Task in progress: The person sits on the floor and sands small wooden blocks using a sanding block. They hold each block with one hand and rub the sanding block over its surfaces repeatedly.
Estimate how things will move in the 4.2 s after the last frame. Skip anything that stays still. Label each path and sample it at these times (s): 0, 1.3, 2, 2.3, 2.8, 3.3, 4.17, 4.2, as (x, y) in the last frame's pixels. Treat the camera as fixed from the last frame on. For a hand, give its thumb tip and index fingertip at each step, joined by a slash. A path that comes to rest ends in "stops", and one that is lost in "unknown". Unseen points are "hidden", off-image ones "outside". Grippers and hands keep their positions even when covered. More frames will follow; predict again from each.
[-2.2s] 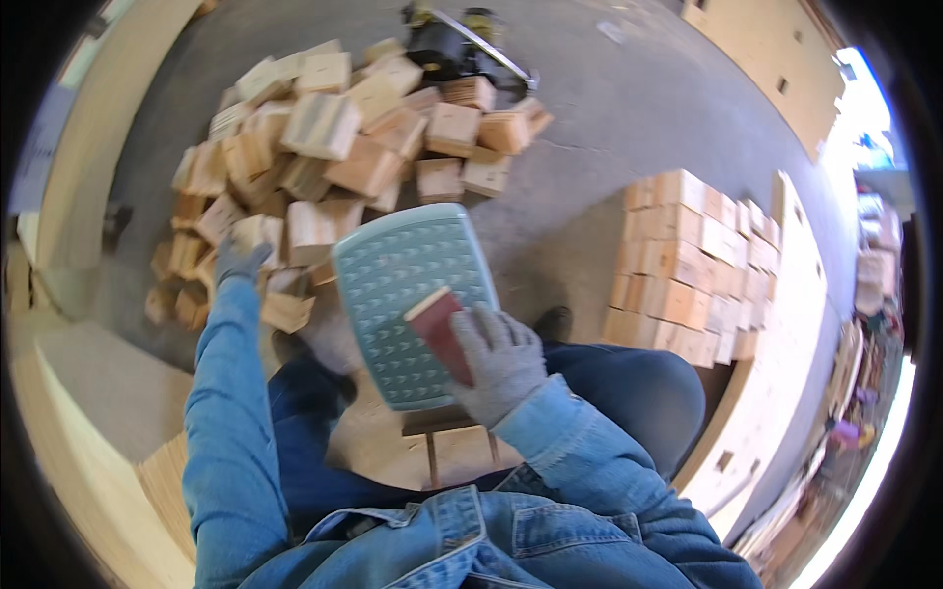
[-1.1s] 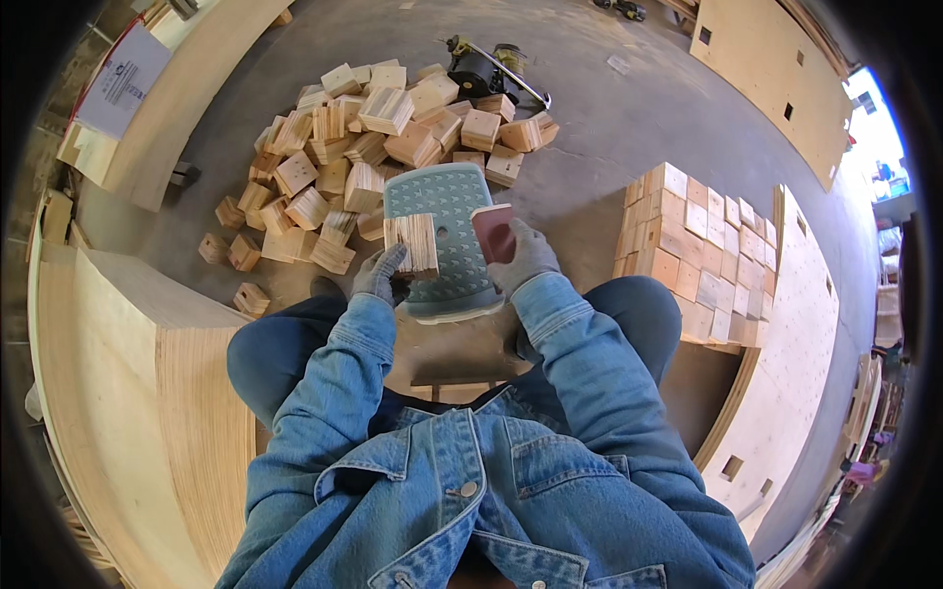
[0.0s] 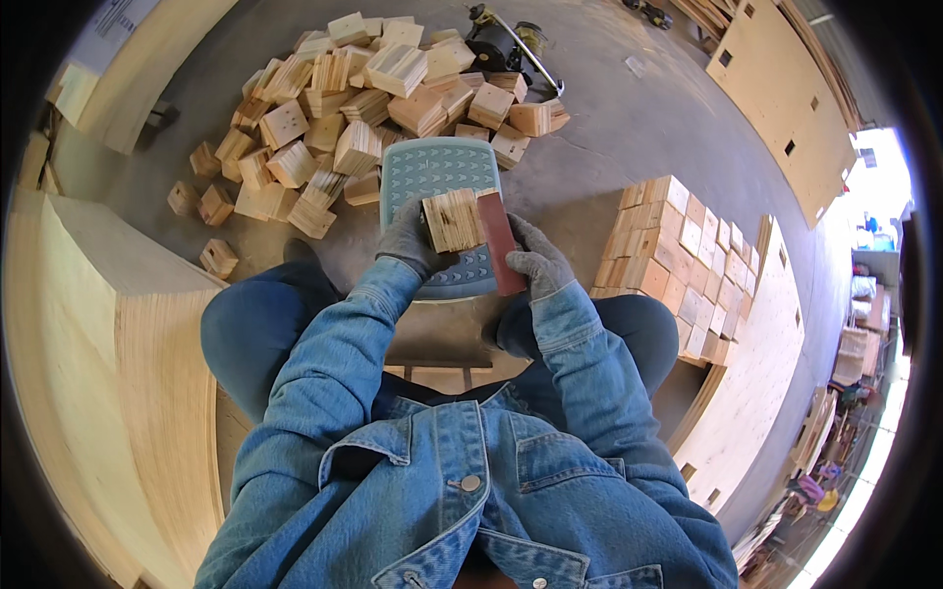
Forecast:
red sanding block: (501, 243) (513, 197) (477, 178) (490, 250) (473, 175) (493, 265) (483, 260) (479, 246)
small layered wooden block: (454, 221) (470, 234) (468, 231) (475, 233) (471, 231) (480, 239) stops
left hand: (466, 250)/(450, 208) (469, 267)/(457, 214) (477, 244)/(480, 216) (478, 256)/(467, 219) (468, 249)/(456, 214) (477, 264)/(470, 223) (477, 261)/(464, 221) (476, 260)/(462, 220)
right hand: (509, 255)/(508, 215) (504, 210)/(525, 173) (471, 211)/(473, 169) (483, 289)/(485, 243) (466, 208)/(469, 167) (484, 309)/(487, 263) (477, 297)/(478, 252) (475, 286)/(474, 241)

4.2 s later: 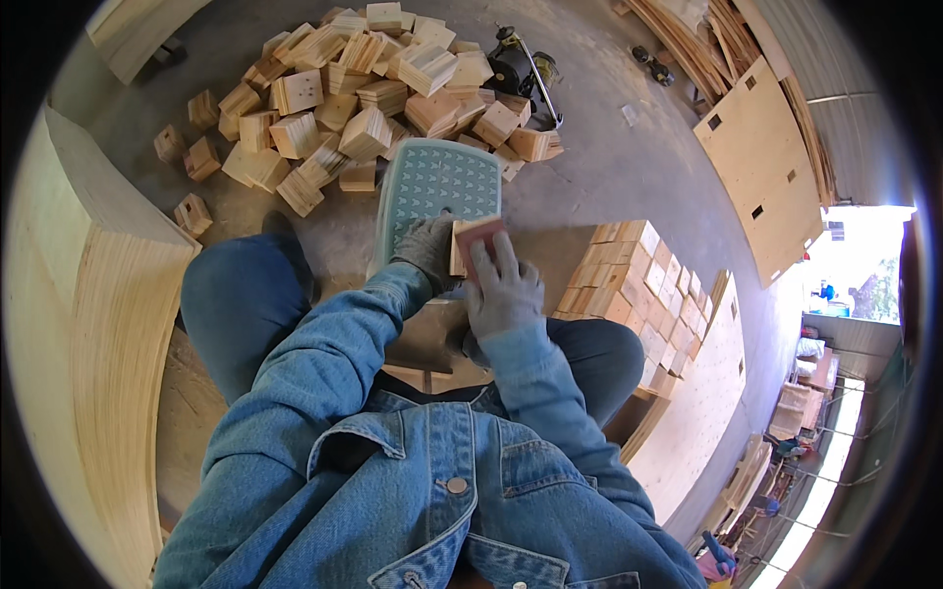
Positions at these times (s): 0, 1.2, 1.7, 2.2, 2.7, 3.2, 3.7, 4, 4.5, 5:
red sanding block: (482, 252) (479, 226) (476, 270) (462, 248) (468, 232) (473, 180) (482, 270) (494, 187) (483, 274) (482, 247)
left hand: (467, 266)/(462, 225) (467, 275)/(462, 224) (466, 244)/(464, 213) (455, 224)/(459, 204) (464, 244)/(458, 208) (468, 241)/(461, 208) (464, 247)/(459, 212) (459, 243)/(456, 208) (463, 248)/(455, 208) (464, 253)/(455, 208)
right hand: (470, 289)/(479, 247) (466, 262)/(475, 219) (473, 310)/(470, 272) (456, 288)/(456, 249) (458, 272)/(464, 230) (463, 209)/(470, 173) (469, 309)/(475, 269) (482, 219)/(491, 182) (470, 313)/(477, 275) (490, 287)/(480, 251)

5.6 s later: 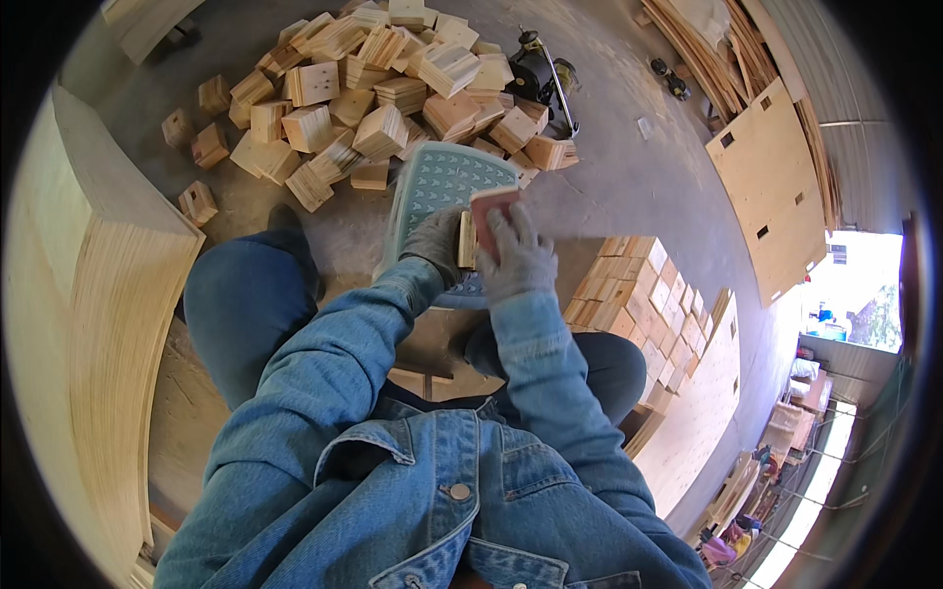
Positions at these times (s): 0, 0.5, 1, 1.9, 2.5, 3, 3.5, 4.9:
red sanding block: (498, 221) (485, 194) (478, 274) (498, 277) (513, 209) (505, 227) (503, 256) (511, 183)
left hand: (470, 237)/(471, 217) (476, 253)/(472, 215) (471, 247)/(472, 219) (470, 254)/(467, 214) stops
right hand: (484, 257)/(495, 214) (470, 224)/(482, 188) (464, 312)/(471, 274) (482, 315)/(489, 275) (494, 240)/(511, 200) (489, 265)/(505, 219) (484, 290)/(498, 248) (493, 213)/(511, 175)

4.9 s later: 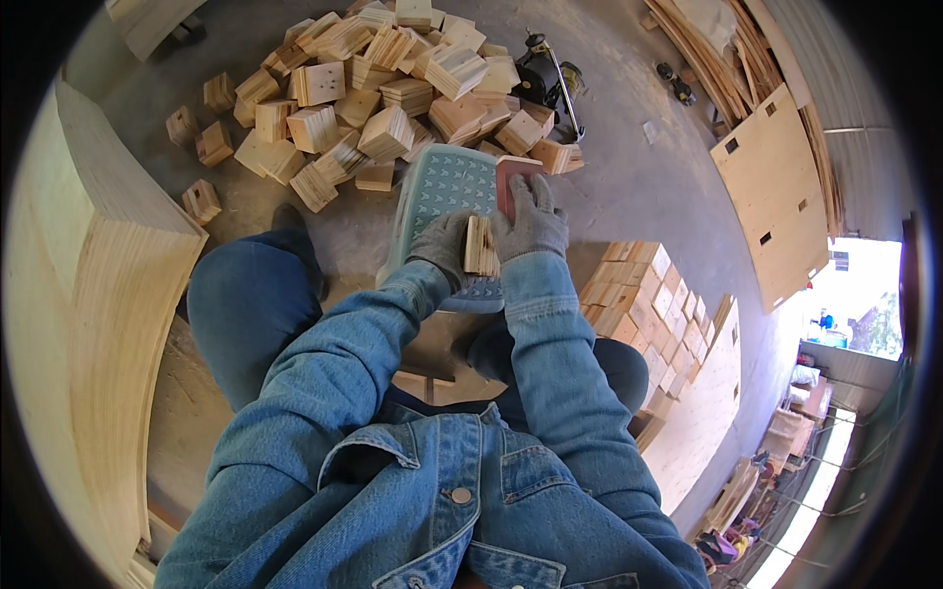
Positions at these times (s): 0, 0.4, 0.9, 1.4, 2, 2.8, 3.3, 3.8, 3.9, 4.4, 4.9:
red sanding block: (517, 188) (494, 291) (544, 204) (527, 281) (503, 274) (509, 282) (510, 282) (509, 283) (511, 288) (533, 275) (493, 267)
small layered wooden block: (486, 246) (490, 243) (492, 247) (475, 232) (463, 242) (470, 249) (466, 249) (465, 246) (475, 250) (469, 235) (476, 233)
left hand: (475, 263)/(471, 215) (475, 260)/(470, 220) (477, 262)/(473, 217) (460, 249)/(465, 195) (442, 263)/(438, 221) (449, 247)/(443, 239) (414, 220)/(410, 207) (470, 283)/(426, 214) (497, 274)/(446, 211) (463, 270)/(435, 200) (477, 261)/(464, 213)
right hand: (498, 218)/(517, 181) (476, 326)/(487, 285) (526, 227)/(550, 195) (529, 281)/(537, 263) (498, 282)/(509, 258) (503, 293)/(519, 270) (505, 290)/(519, 269) (505, 290)/(518, 269) (508, 296)/(521, 273) (520, 290)/(547, 260) (476, 309)/(482, 273)

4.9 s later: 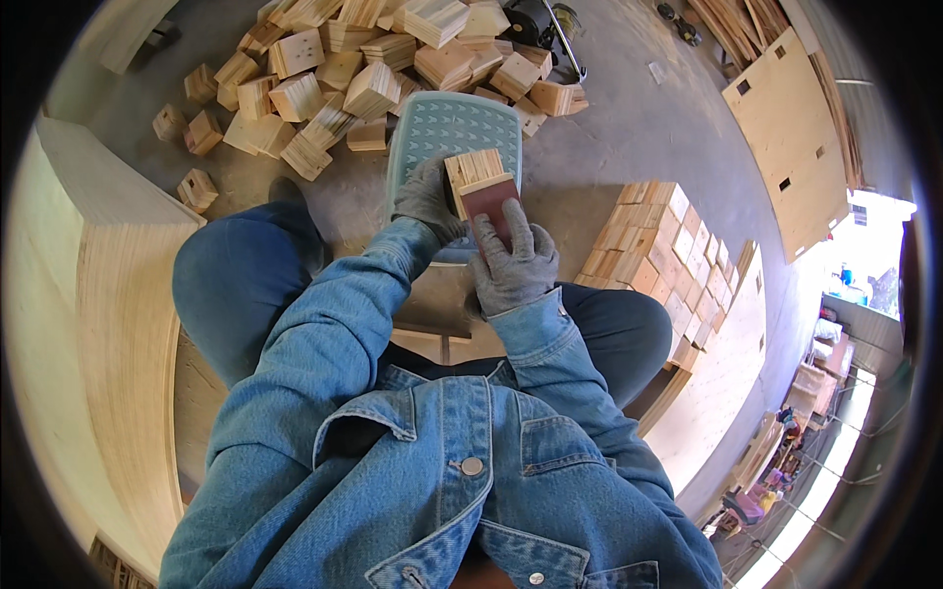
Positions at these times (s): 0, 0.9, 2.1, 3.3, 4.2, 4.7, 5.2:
red sanding block: (494, 212) (483, 164) (499, 229) (490, 118) (504, 114) (508, 210) (504, 159)
right hand: (480, 259)/(481, 219) (468, 210)/(471, 167) (487, 266)/(489, 229) (482, 152)/(489, 114) (491, 148)/(501, 111) (493, 247)/(496, 210) (487, 196)/(494, 156)

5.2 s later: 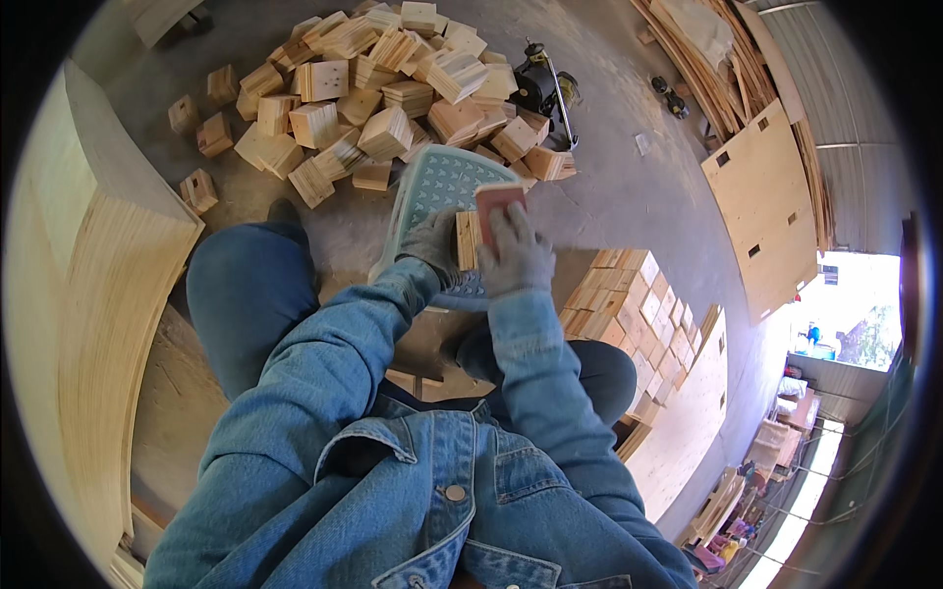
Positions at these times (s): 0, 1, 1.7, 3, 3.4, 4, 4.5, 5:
red sanding block: (502, 218) (482, 275) (480, 222) (509, 257) (513, 191) (523, 291) (511, 290) (508, 292)
left hand: (472, 262)/(459, 210) (469, 259)/(461, 211) (474, 257)/(465, 213) (473, 266)/(462, 214) (468, 263)/(459, 211) (458, 269)/(457, 209) (464, 286)/(459, 224) (461, 269)/(453, 218)
right hand: (483, 250)/(494, 214) (466, 309)/(473, 274) (464, 261)/(474, 224) (491, 288)/(502, 253) (496, 220)/(511, 188) (512, 305)/(534, 280) (504, 299)/(519, 278) (500, 301)/(514, 279)

